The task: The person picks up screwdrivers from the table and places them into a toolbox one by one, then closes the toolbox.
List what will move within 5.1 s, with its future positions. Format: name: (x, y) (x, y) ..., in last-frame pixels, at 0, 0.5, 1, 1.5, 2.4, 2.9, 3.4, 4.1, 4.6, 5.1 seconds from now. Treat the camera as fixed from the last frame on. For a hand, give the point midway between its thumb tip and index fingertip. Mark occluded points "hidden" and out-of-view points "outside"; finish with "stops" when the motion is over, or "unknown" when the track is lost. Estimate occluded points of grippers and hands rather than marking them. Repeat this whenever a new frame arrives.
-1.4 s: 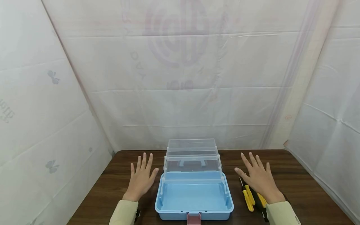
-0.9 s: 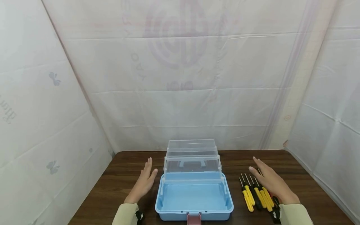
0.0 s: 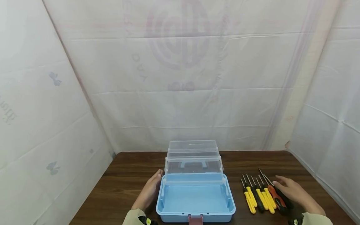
right hand: (270, 180) (274, 188) (272, 190) (269, 194) (268, 196) (266, 197) (267, 196) (268, 197) (269, 196) (267, 192)

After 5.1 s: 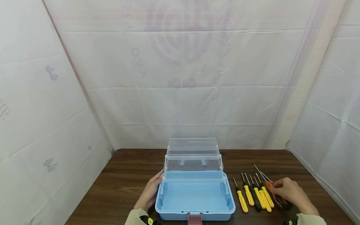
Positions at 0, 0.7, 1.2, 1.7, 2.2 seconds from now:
orange and black screwdriver: (271, 187) (262, 179) (254, 175) (247, 174) hidden
right hand: (267, 191) (259, 182) (251, 178) (244, 177) unknown

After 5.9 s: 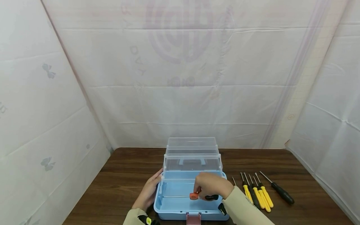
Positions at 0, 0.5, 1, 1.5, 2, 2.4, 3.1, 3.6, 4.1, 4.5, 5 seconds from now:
orange and black screwdriver: (192, 196) (194, 200) (196, 200) (198, 204) stops
right hand: (194, 199) (195, 202) (198, 203) (198, 199) (196, 201) (195, 199) (198, 188) (209, 179) (222, 176) (235, 176) (244, 178)

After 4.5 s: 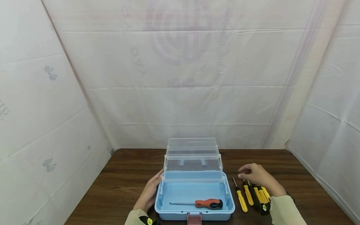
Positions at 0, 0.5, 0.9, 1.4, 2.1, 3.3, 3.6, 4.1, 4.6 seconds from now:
right hand: (235, 176) (245, 178) (251, 179) (255, 183) (259, 187) (262, 192) stops

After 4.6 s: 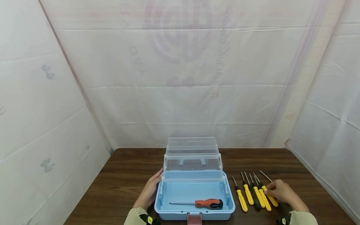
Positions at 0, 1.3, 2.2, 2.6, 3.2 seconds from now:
yellow screwdriver with black collar: (266, 190) (262, 183) (249, 172) (243, 170) hidden
right hand: (262, 193) (258, 185) (246, 174) (240, 173) unknown

